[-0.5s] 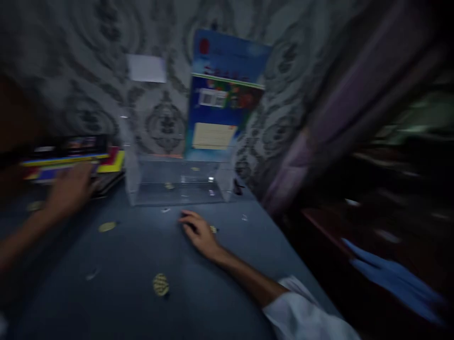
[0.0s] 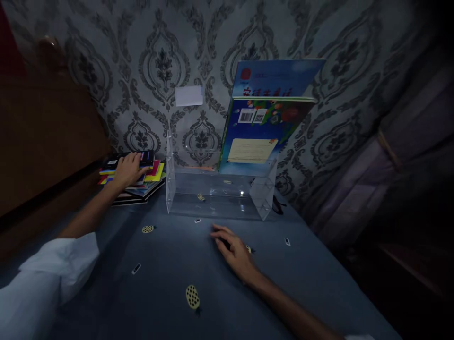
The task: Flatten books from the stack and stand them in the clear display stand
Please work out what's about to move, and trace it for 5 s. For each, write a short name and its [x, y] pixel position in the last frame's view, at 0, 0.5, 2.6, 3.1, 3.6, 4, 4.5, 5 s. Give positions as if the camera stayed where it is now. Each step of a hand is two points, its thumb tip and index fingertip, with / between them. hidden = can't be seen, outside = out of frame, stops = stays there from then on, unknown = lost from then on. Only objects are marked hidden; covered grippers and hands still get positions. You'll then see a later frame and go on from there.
dark navy book with white Chinese title: [131, 160] [131, 161] hidden hidden [212, 266] [209, 263] [209, 266] [212, 267]

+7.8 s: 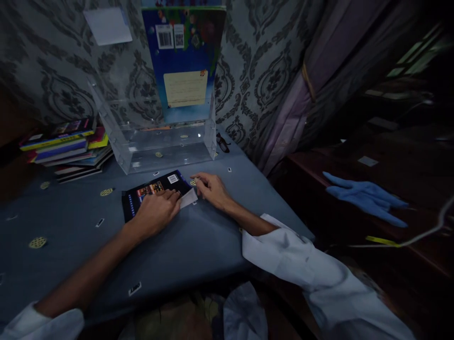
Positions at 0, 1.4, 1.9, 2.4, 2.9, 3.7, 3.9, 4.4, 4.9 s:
dark navy book with white Chinese title: [156, 195] [164, 202] [164, 202] [162, 200] [163, 200] [157, 190] [153, 167] [164, 206] [166, 207]
left hand: [178, 201]/[178, 197] [175, 184]/[179, 173] [170, 200]/[178, 188] [163, 231]/[181, 219] [151, 204]/[150, 189] [140, 184]/[140, 172] [127, 172]/[126, 156] [136, 215]/[155, 205] [154, 192]/[161, 183]
right hand: [194, 180]/[187, 180] [183, 187]/[178, 177] [183, 187]/[177, 178] [179, 203]/[178, 184] [180, 224]/[177, 190] [177, 209]/[180, 178] [178, 181]/[177, 181] [186, 187]/[178, 191] [183, 191]/[175, 187]

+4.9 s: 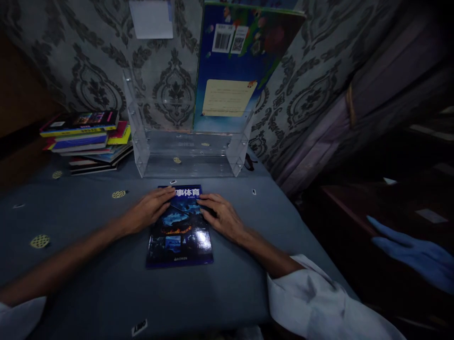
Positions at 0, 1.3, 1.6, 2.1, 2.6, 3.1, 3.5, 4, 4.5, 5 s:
left hand: [169, 204]/[177, 193] [176, 202]/[182, 190] [176, 201]/[182, 190] [170, 260]/[185, 235] [182, 273]/[199, 252] [194, 267]/[208, 248] [165, 206]/[169, 193] [161, 200]/[165, 191] [161, 200]/[165, 191] [172, 201]/[174, 187]
right hand: [201, 208]/[193, 202] [206, 238]/[197, 222] [213, 275]/[195, 256] [211, 274]/[195, 256] [213, 280]/[197, 269] [213, 271]/[198, 268] [202, 233]/[192, 221] [165, 201]/[159, 187] [192, 201]/[189, 187] [197, 199]/[190, 187]

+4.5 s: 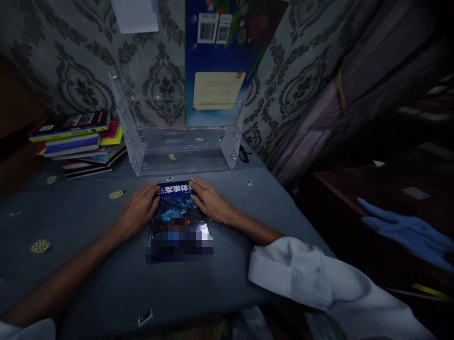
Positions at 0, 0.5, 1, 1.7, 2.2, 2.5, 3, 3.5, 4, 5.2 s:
left hand: [159, 197]/[162, 188] [170, 198]/[171, 184] [179, 197]/[185, 184] [190, 217]/[198, 201] [194, 260]/[207, 235] [191, 289]/[209, 258] [166, 202]/[168, 187] [148, 243]/[158, 217] [141, 287]/[163, 269] [163, 202]/[160, 192]
right hand: [190, 196]/[186, 183] [194, 194]/[187, 183] [195, 196]/[187, 185] [202, 219]/[191, 205] [211, 262]/[198, 240] [217, 286]/[201, 258] [201, 256]/[193, 229] [197, 255]/[191, 224] [196, 255]/[191, 225] [202, 219]/[196, 202]

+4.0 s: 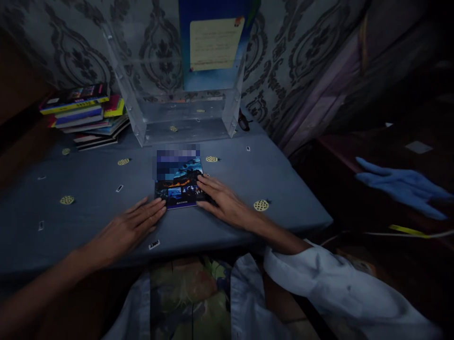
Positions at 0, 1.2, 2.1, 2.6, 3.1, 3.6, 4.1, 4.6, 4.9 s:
dark navy book with white Chinese title: [179, 178] [182, 179] [186, 155] [185, 146] [194, 116] [215, 54] [217, 76] stops
left hand: [152, 225]/[168, 210] [166, 161]/[164, 157] [166, 164]/[174, 152] [167, 157]/[165, 136] [173, 122]/[173, 107] [189, 72]/[187, 54] [191, 75]/[185, 68] [191, 76]/[182, 66] [190, 80]/[187, 77]
right hand: [196, 204]/[192, 182] [202, 179]/[196, 165] [213, 153]/[210, 153] [210, 150]/[203, 139] [218, 135]/[220, 112] [240, 64]/[234, 64] [238, 80]/[237, 72] [240, 81]/[241, 58] [240, 85]/[239, 62]

